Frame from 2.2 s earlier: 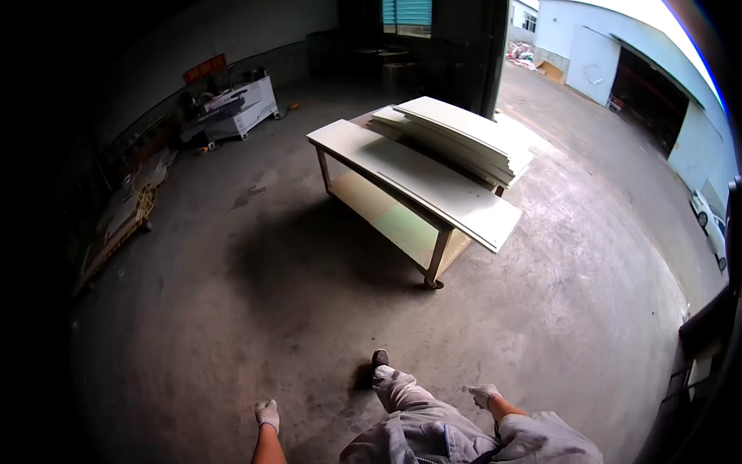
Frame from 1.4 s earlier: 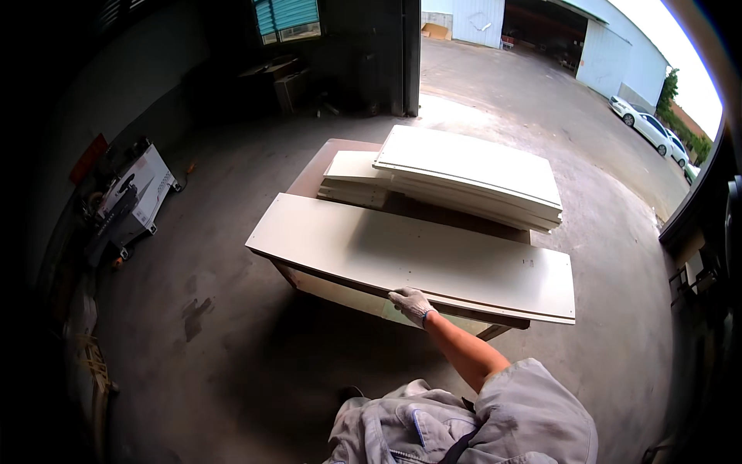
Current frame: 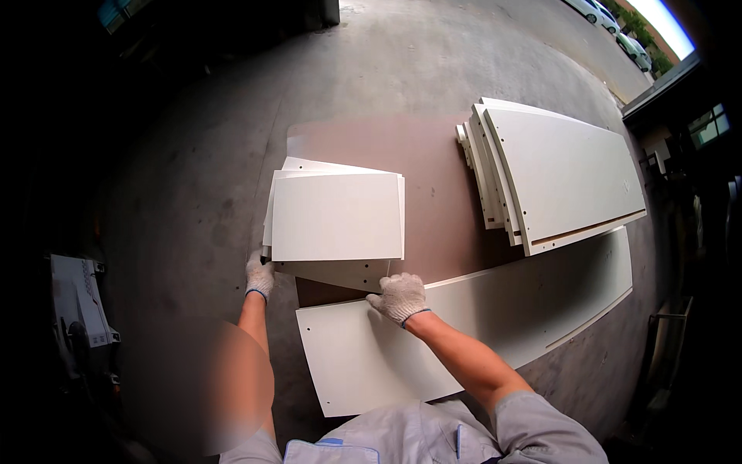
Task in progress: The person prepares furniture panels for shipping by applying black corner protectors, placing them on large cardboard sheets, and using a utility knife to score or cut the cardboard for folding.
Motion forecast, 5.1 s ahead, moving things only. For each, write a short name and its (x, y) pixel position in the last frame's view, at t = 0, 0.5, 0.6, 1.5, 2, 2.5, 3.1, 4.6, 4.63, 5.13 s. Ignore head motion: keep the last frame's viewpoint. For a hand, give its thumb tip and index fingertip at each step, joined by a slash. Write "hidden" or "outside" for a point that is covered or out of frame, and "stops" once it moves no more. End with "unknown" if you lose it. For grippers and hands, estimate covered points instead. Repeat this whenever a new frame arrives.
stack of small white panels: (336, 217) (338, 217) (338, 211) (399, 173) (393, 171) (393, 171) hidden hidden hidden hidden
square white panel with drilled holes and label: (342, 273) (356, 272) (355, 266) (269, 266) (378, 333) (564, 421) (609, 423) (654, 420) (656, 418) (666, 414)
left hand: (276, 258)/(274, 250) (280, 260)/(281, 253) (278, 259)/(280, 254) (198, 277)/(202, 272) (278, 383)/(271, 354) (556, 404)/(548, 401) (628, 386)/(617, 387) (664, 405)/(660, 405) (665, 403)/(660, 405) (672, 402)/(669, 403)
right hand: (371, 303)/(387, 286) (283, 246)/(275, 221) (291, 235)/(283, 210) (372, 216)/(376, 167) (446, 351)/(429, 343) (565, 447)/(554, 444) (602, 454)/(595, 448) (645, 433)/(643, 432) (646, 432)/(644, 431) (660, 425)/(659, 424)

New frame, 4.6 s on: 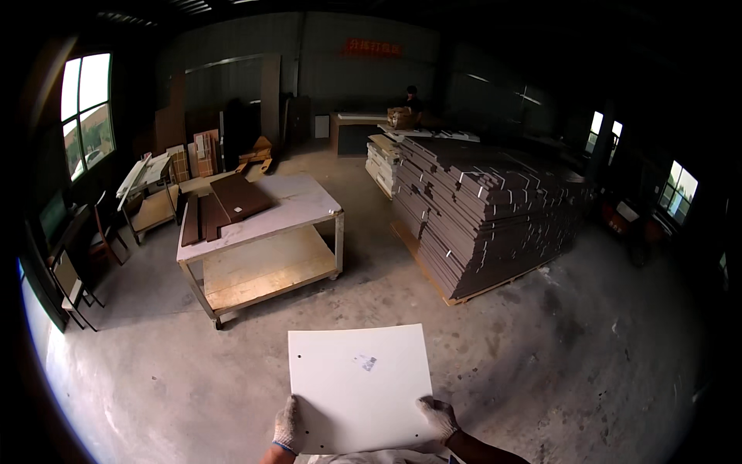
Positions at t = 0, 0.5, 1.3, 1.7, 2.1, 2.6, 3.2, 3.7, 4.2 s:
square white panel with drilled holes and label: (361, 389) (362, 223) (349, 160) (354, 144) (342, 131) (341, 122) (355, 117) (371, 111) (389, 113)
left hand: (293, 398)/(307, 403) (324, 236)/(329, 245) (324, 174)/(327, 180) (339, 150)/(339, 154) (329, 136)/(330, 139) (329, 125)/(330, 128) (334, 123)/(335, 125) (349, 118)/(349, 119) (365, 121)/(365, 122)
right hand: (417, 402)/(414, 408) (395, 244)/(395, 250) (365, 166)/(371, 172) (368, 156)/(368, 160) (358, 137)/(355, 142) (351, 131)/(350, 133) (358, 123)/(359, 125) (373, 115)/(373, 118) (392, 116)/(393, 119)

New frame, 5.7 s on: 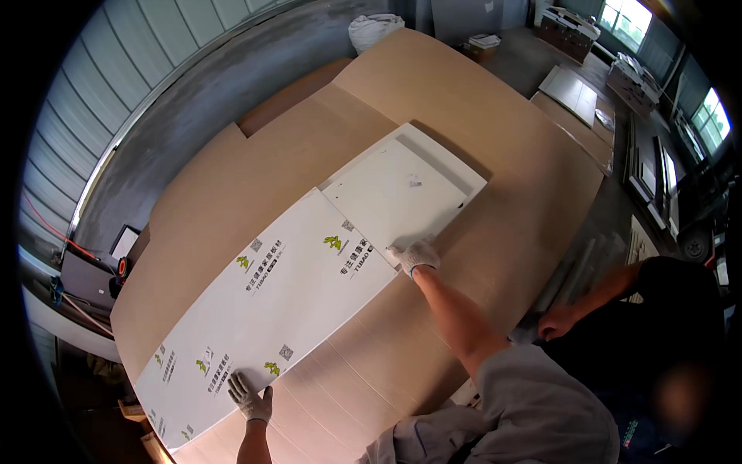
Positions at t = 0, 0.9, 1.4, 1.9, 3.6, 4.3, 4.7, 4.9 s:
square white panel with drilled holes and label: (397, 195) (380, 204) stops
left hand: (270, 390)/(235, 373) (292, 413)/(262, 398) outside outside (163, 456)/(167, 456) (151, 384)/(148, 374) (153, 386)/(156, 381) (154, 386)/(156, 382)
right hand: (390, 247)/(421, 247) (378, 365)/(387, 341) (374, 395)/(389, 370) (313, 441)/(306, 418) (203, 453)/(210, 452) (182, 445)/(193, 447) (185, 447)/(198, 451) (186, 447)/(198, 451)

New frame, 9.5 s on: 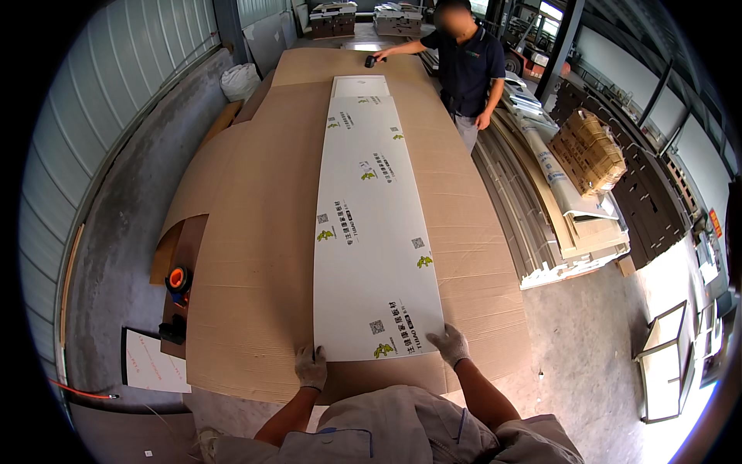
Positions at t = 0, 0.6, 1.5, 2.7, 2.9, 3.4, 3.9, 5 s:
long white panel with green printed logos: (370, 211) (367, 212) (355, 209) (307, 207) (315, 212) (368, 241) (415, 264) (419, 258)
long plain white panel with hinge holes: hidden hidden hidden hidden (248, 252) (248, 252) (248, 252) (296, 204)
left hand: (320, 348)/(316, 347) (317, 336)/(314, 342) (301, 323)/(306, 340) (237, 316)/(228, 319) (253, 324)/(243, 326) (333, 386)/(322, 371) (364, 406)/(354, 392) (263, 332)/(279, 333)
right hand: (428, 335)/(438, 326) (425, 335)/(438, 333) (409, 344)/(425, 348) (329, 335)/(340, 343) (350, 317)/(351, 328) (443, 357)/(441, 370) (465, 383)/(467, 400) (465, 353)/(474, 365)

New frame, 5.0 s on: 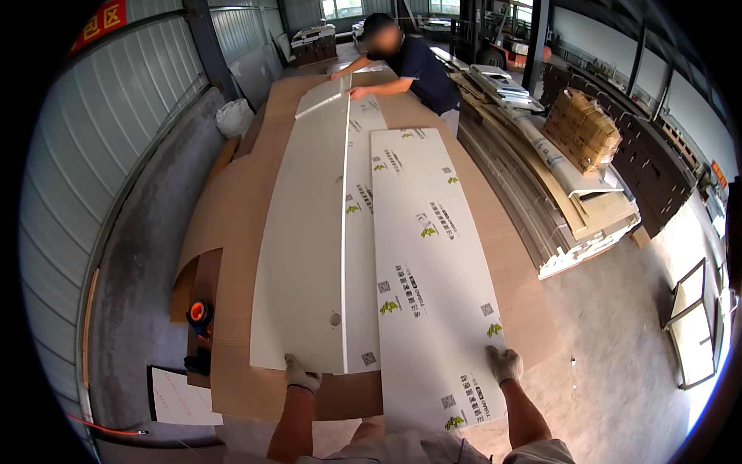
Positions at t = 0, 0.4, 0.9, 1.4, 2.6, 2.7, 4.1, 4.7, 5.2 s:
long white panel with green printed logos: (431, 261) (410, 237) (390, 222) (394, 227) stops
long plain white panel with hinge holes: (305, 226) (312, 236) (312, 227) (309, 228) (314, 227) (324, 225) (365, 217) (375, 213) (375, 211)
left hand: (287, 353)/(303, 352) (291, 364)/(306, 365) (288, 370)/(303, 366) (292, 364)/(309, 361) (285, 366)/(297, 363) (299, 369)/(312, 366) (340, 376)/(352, 376) (345, 369)/(356, 371) (344, 370)/(357, 372)
right hand: (490, 348)/(502, 359) (459, 305)/(474, 314) (430, 277)/(445, 283) (381, 336)/(384, 338) (372, 361)/(375, 363) (390, 359)/(391, 361) (431, 360)/(429, 364) stops

